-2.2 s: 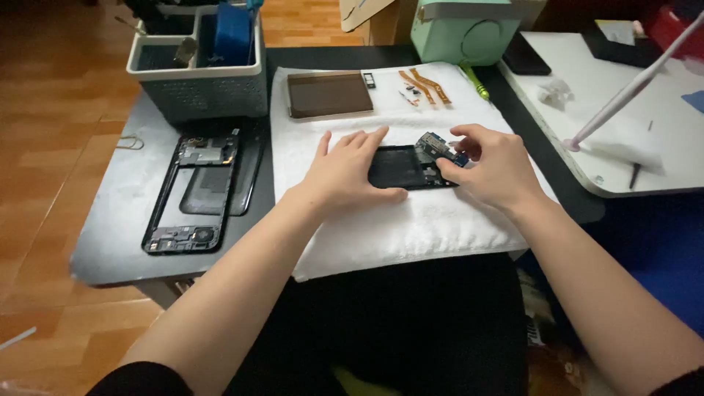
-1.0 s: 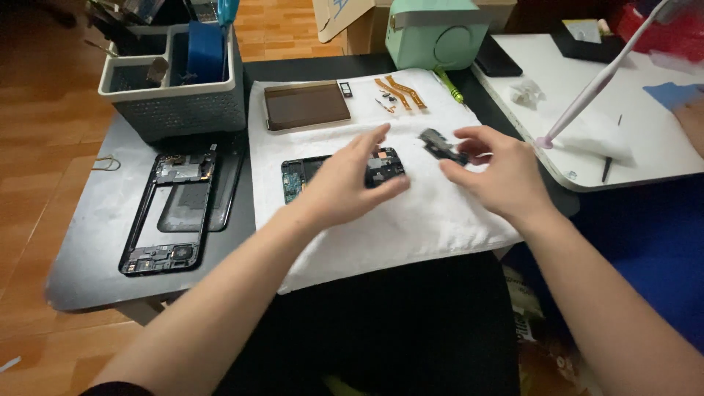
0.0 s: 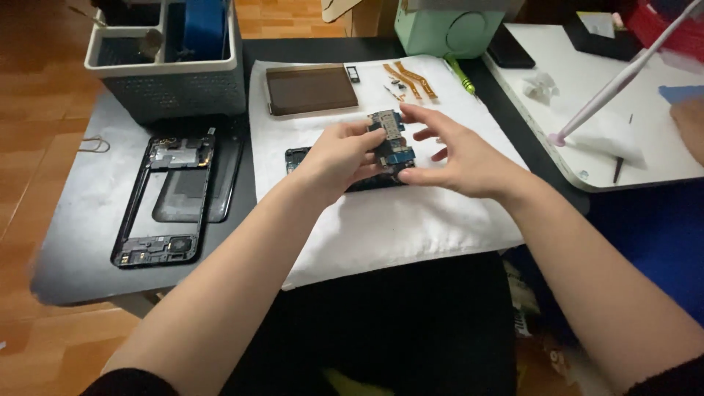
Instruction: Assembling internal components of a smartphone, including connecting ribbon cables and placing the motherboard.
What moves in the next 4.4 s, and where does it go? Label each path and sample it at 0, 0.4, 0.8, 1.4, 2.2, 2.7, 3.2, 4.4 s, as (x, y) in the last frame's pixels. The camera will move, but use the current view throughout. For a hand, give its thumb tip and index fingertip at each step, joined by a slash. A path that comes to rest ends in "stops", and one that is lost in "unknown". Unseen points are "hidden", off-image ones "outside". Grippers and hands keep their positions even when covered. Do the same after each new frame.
phone motherboard: (392, 140) (393, 141) (393, 141) (396, 139) (395, 146) (394, 143) (400, 128) (386, 136)
left hand: (388, 128)/(382, 129) (382, 111)/(391, 129) (377, 131)/(379, 133) (378, 136)/(377, 137) (391, 137)/(386, 142) (385, 135)/(380, 137) (390, 138)/(385, 129) (381, 139)/(373, 136)
right hand: (398, 181)/(404, 108) (402, 172)/(404, 110) (401, 171)/(404, 111) (407, 169)/(405, 104) (396, 185)/(402, 124) (403, 177)/(402, 111) (412, 135)/(417, 122) (387, 155)/(399, 147)

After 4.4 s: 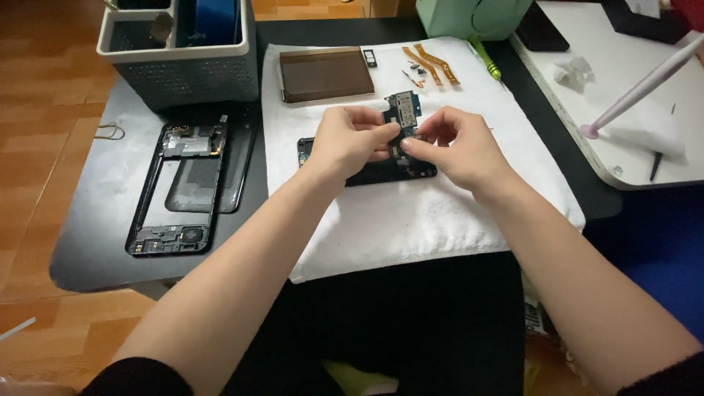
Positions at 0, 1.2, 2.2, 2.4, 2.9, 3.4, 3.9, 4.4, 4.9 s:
phone motherboard: (404, 125) (420, 115) (412, 151) stops
crumpled white tissue: (573, 73) (573, 73) (573, 73) (573, 73) (573, 73) (573, 73) (562, 42) (551, 10) (441, 119)
left hand: (397, 129)/(389, 125) (410, 124)/(403, 115) (410, 164)/(387, 133) (406, 172)/(391, 138) (409, 173)/(407, 124) (417, 158)/(397, 127) (414, 149)/(396, 128) (389, 148)/(389, 124) (402, 156)/(389, 124)
right hand: (404, 146)/(416, 137) (411, 137)/(431, 126) (434, 166)/(432, 158) (440, 170)/(430, 156) (443, 172)/(432, 165) (499, 86)/(511, 59) (537, 89)/(557, 84) (534, 30)/(542, 36) (439, 126)/(430, 111)

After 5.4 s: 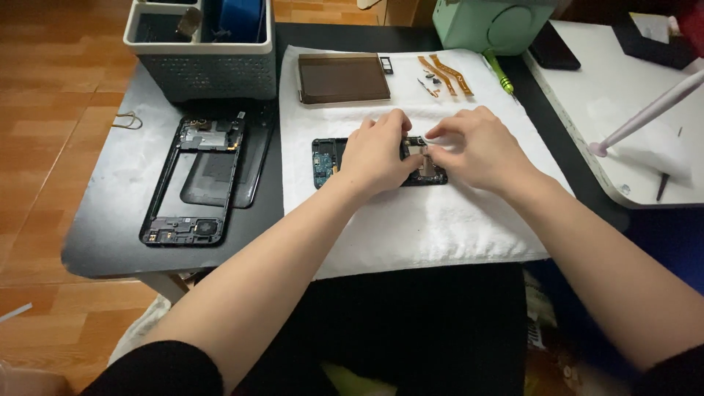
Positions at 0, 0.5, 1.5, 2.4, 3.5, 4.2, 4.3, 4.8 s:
crumpled white tissue: (442, 141) (435, 141) (438, 147) hidden (589, 99) stops
left hand: (419, 162)/(405, 132) (419, 161)/(405, 132) (417, 162)/(406, 133) (428, 162)/(412, 140) (396, 184)/(378, 105) (365, 188)/(369, 93) (368, 183)/(372, 89) (371, 188)/(369, 100)
right hand: (426, 149)/(434, 140) (441, 142)/(427, 137) (443, 149)/(428, 147) (574, 85)/(584, 81) (432, 201)/(449, 101) (442, 186)/(434, 89) (443, 183)/(437, 87) (441, 189)/(443, 99)

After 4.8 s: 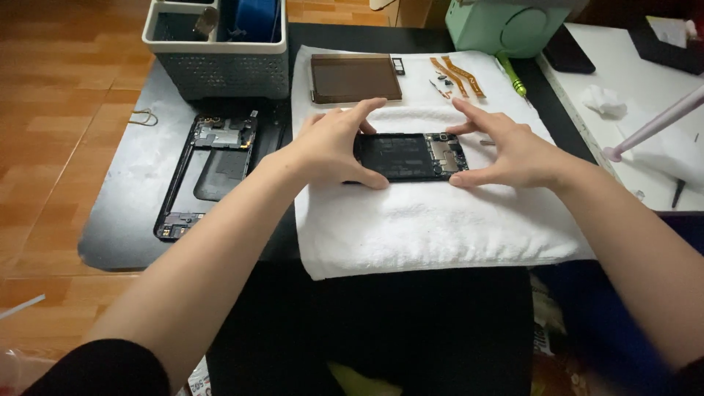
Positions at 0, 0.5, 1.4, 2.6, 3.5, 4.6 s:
small silver and orange flex cable: (440, 89) (440, 89) (442, 92) (433, 142) (422, 160) (428, 156)
left hand: (381, 187)/(382, 100) (404, 179)/(404, 98) (343, 94)/(360, 100) (336, 92)/(364, 110) (394, 147)/(393, 151) (414, 174)/(414, 158)
right hand: (452, 189)/(455, 100) (439, 179)/(435, 93) (457, 100)/(453, 87) (441, 157)/(440, 156) (451, 165)/(441, 161) (445, 174)/(439, 167)

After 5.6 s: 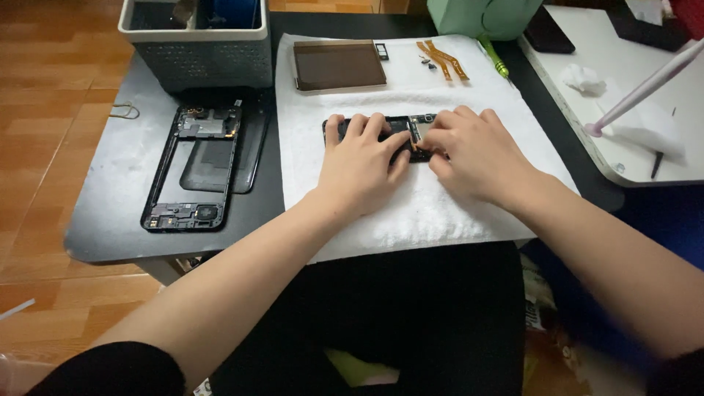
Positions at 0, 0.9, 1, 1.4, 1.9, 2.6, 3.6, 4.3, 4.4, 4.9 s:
wide orange ribbon cable: (450, 58) (450, 58) (450, 58) (450, 58) (450, 58) (450, 58) (464, 48) (393, 133) (392, 132) (388, 124)
left hand: (405, 154)/(403, 140) (411, 160)/(406, 142) (410, 164)/(406, 143) (415, 171)/(405, 145) (413, 170)/(408, 142) (410, 172)/(410, 143) (407, 166)/(405, 119) (332, 128)/(337, 116) (332, 138)/(338, 124) (337, 151)/(333, 115)
right hand: (437, 151)/(430, 153) (449, 151)/(425, 142) (453, 152)/(427, 142) (445, 152)/(428, 147) (437, 144)/(431, 153) (438, 144)/(428, 146) (472, 62)/(480, 63) (437, 133)/(429, 142) (437, 131)/(427, 140) (434, 114)/(429, 129)

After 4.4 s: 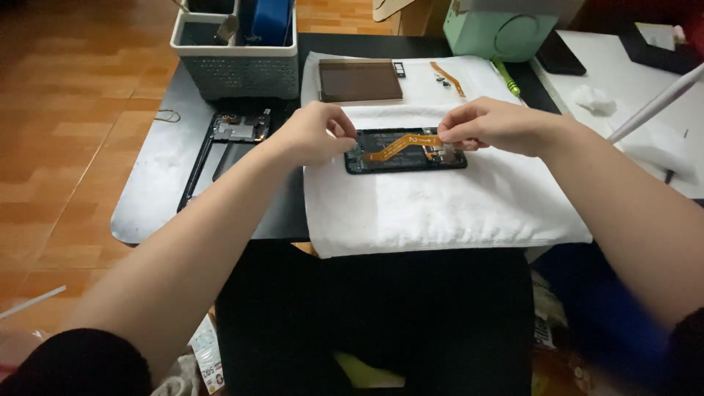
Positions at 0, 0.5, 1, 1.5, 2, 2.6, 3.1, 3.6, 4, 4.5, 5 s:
left hand: (350, 145)/(356, 132) (353, 156)/(351, 124) (353, 163)/(351, 126) (362, 167)/(353, 124) (363, 169)/(353, 122) (367, 166)/(355, 122) (366, 165)/(356, 123) (364, 163)/(368, 117) (360, 164)/(363, 112) (367, 163)/(363, 113) (383, 154)/(378, 120)
right hand: (447, 141)/(438, 149) (445, 126)/(440, 139) (441, 134)/(440, 144) (437, 138)/(437, 145) (430, 140)/(435, 152) (433, 139)/(434, 148) (437, 139)/(435, 146) (436, 140)/(437, 147) (433, 138)/(435, 147) (432, 147)/(436, 146) (434, 150)/(445, 149)

